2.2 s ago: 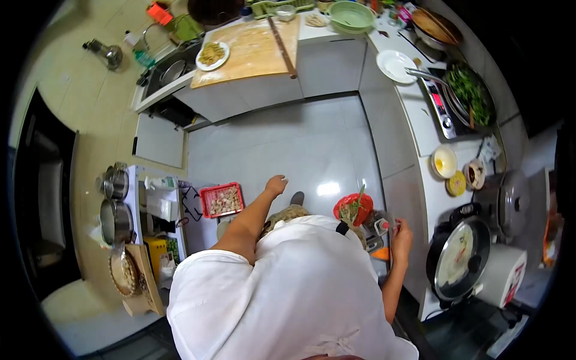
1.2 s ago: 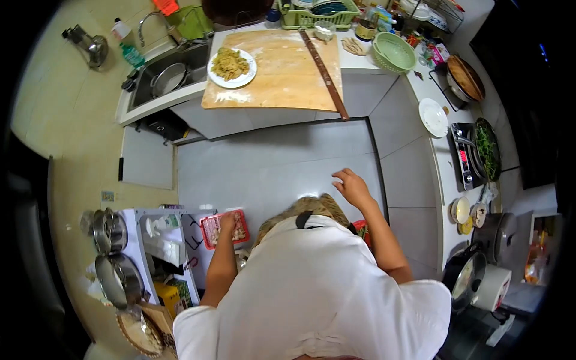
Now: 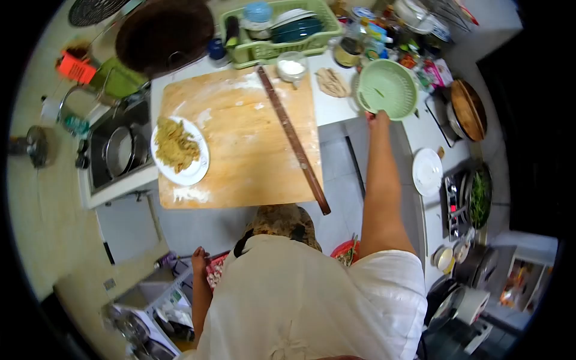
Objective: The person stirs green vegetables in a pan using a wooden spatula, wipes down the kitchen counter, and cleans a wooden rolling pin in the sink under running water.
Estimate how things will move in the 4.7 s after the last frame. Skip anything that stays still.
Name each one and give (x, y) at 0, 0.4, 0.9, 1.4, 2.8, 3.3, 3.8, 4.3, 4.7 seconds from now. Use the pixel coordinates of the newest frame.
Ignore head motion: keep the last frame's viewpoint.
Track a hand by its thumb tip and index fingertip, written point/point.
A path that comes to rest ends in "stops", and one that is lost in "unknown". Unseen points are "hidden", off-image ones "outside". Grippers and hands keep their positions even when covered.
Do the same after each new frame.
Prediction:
green plastic colander: (387, 90) (341, 73) (136, 147) (118, 151) stops
beige cleaning cloth: (332, 82) (332, 82) (332, 82) (332, 82) (329, 79) (358, 109) (344, 88) (401, 89) (399, 87)
left hand: (202, 248)/(203, 245) (192, 244)/(193, 242) (171, 253)/(175, 251) (176, 263)/(177, 261) (236, 232)/(234, 228) (234, 230)/(233, 226) (245, 243)/(242, 235) (275, 242)/(272, 240) (278, 240)/(274, 238)
right hand: (380, 108)/(378, 104) (340, 112)/(338, 111) (135, 165)/(139, 167) (120, 203)/(123, 206) (325, 93)/(325, 81) (354, 120)/(353, 110) (345, 104)/(342, 93) (397, 94)/(397, 92) (394, 96)/(395, 95)

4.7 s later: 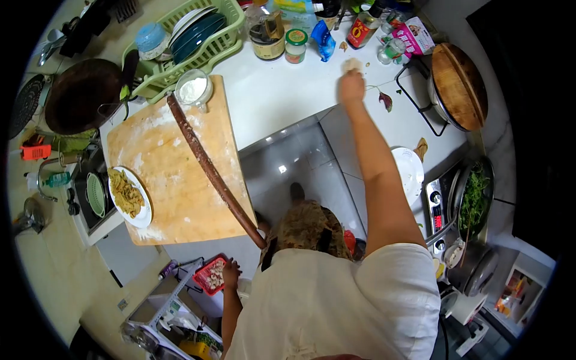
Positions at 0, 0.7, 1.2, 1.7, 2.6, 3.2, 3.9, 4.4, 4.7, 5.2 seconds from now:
beige cleaning cloth: (352, 67) (302, 95) (260, 122) (334, 96) (396, 116) (390, 132) stops
long wooden rolling pin: (210, 170) (210, 170) (210, 170) (210, 170) (210, 170) (210, 170) (212, 178) (143, 216) (116, 244) (100, 254)
left hand: (235, 262)/(234, 258) (237, 257)/(235, 252) (244, 267)/(241, 263) (244, 268)/(240, 263) (236, 273)/(233, 269) (208, 262)/(206, 258) (183, 257)/(183, 251) (171, 266)/(172, 259) (144, 278)/(147, 269) (110, 282)/(110, 278)
right hand: (347, 80)/(349, 78) (302, 108)/(303, 105) (270, 125)/(271, 121) (331, 105)/(332, 100) (389, 117)/(391, 116) (261, 197)/(266, 183) (248, 239)/(253, 227) (190, 273)/(189, 261) (134, 279)/(139, 276) (109, 282)/(112, 277)

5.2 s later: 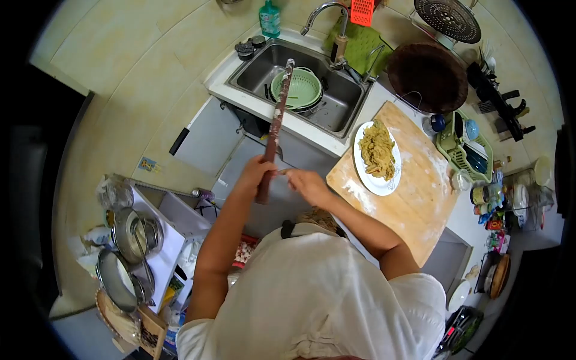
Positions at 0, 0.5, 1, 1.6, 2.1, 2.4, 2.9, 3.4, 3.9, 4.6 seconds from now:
long wooden rolling pin: (276, 128) (267, 99) (281, 81) (291, 79) (291, 79) (297, 78) (293, 76) (295, 85) (299, 94) (300, 93)
steel wool scrubber: (244, 49) (244, 49) (244, 49) (244, 49) (253, 44) (277, 64) (298, 76) (295, 79) stops
white plate of yellow food: (377, 157) (377, 157) (377, 157) (377, 157) (377, 157) (377, 157) (377, 157) (377, 157) (377, 157) (394, 158)
left hand: (275, 167)/(274, 163) (235, 106)/(237, 99) (256, 77)/(260, 72) (261, 73)/(259, 70) (259, 72)/(254, 68) (262, 65)/(258, 62) (265, 62)/(261, 58) (261, 70)/(256, 69) (257, 81)/(252, 81) (257, 81)/(252, 81)
right hand: (291, 172)/(291, 170) (332, 82)/(337, 70) (331, 81)/(335, 71) (259, 49)/(257, 42) (256, 45)/(256, 41) (275, 60)/(276, 54) (292, 75)/(298, 66) (294, 79)/(296, 69) (326, 104)/(328, 103) (374, 149)/(375, 144)

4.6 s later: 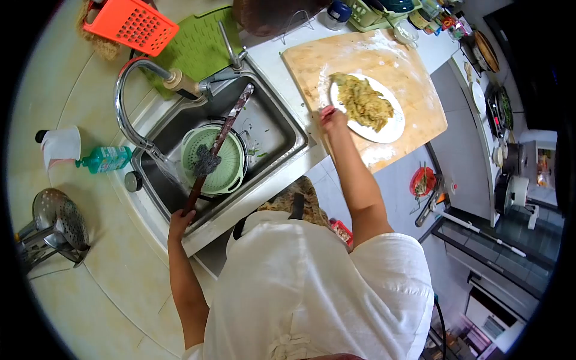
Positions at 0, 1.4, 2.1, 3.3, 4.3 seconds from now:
long wooden rolling pin: (214, 151) (191, 174) (191, 175) (187, 175) (183, 239)
steel wool scrubber: (206, 160) (196, 162) (183, 190) (181, 194) (194, 165)
left hand: (194, 212)/(190, 216) (178, 216)/(169, 216) (179, 215)/(173, 216) (170, 215)/(163, 215) (186, 239)/(180, 240)
right hand: (330, 108)/(330, 107) (195, 168)/(187, 161) (186, 191)/(180, 187) (188, 199)/(169, 193) (189, 167)/(181, 170)

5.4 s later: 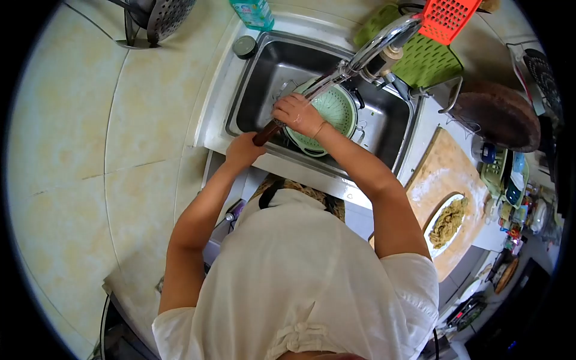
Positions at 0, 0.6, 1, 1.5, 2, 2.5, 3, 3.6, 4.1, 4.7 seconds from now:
long wooden rolling pin: (265, 134) (260, 135) (261, 142) (258, 139) (260, 140) (252, 156) (262, 149) (265, 131) (290, 130) (263, 164)
steel wool scrubber: (280, 121) (282, 112) (271, 131) (286, 124) (300, 117) (314, 111) (301, 108) (358, 88) (342, 89) (314, 89)
left hand: (261, 151)/(258, 144) (247, 150)/(244, 143) (256, 159)/(253, 155) (246, 150)/(243, 145) (250, 149)/(245, 145) (243, 178)/(239, 173) (266, 162)/(262, 156) (267, 142)/(263, 137) (288, 138)/(284, 131) (290, 149)/(285, 147)
right hand: (290, 112)/(284, 108) (296, 111)/(289, 106) (279, 124)/(274, 121) (288, 122)/(281, 115) (299, 117)/(293, 112) (316, 108)/(310, 103) (306, 105)/(301, 100) (349, 85)/(348, 83) (336, 80)/(338, 82) (316, 79)/(312, 81)

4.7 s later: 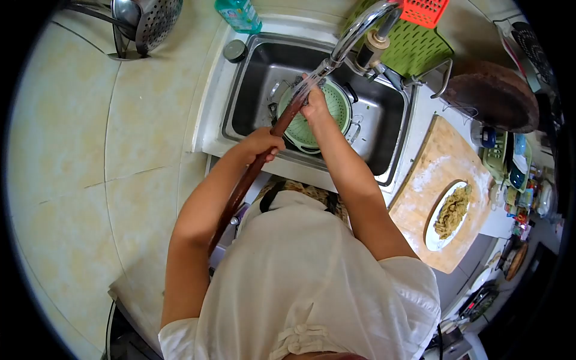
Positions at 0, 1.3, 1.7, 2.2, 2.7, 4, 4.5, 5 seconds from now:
long wooden rolling pin: (258, 163) (252, 168) (252, 173) (259, 159) (256, 149) (248, 164) (291, 109) (266, 138)
steel wool scrubber: (304, 86) (298, 92) (323, 84) (333, 77) (313, 95) (311, 88) (320, 88) hidden
left hand: (284, 147)/(278, 145) (279, 147)/(274, 144) (277, 146)/(273, 144) (269, 169)/(265, 165) (250, 159)/(248, 149) (246, 180)/(241, 173) (292, 110)/(280, 82) (335, 85)/(330, 71)
right hand: (306, 76)/(302, 78) (302, 83)/(303, 80) (311, 79)/(312, 78) (322, 73)/(324, 68) (304, 88)/(307, 90) (293, 82)/(298, 82) (307, 78)/(308, 80) (312, 75)/(314, 78)

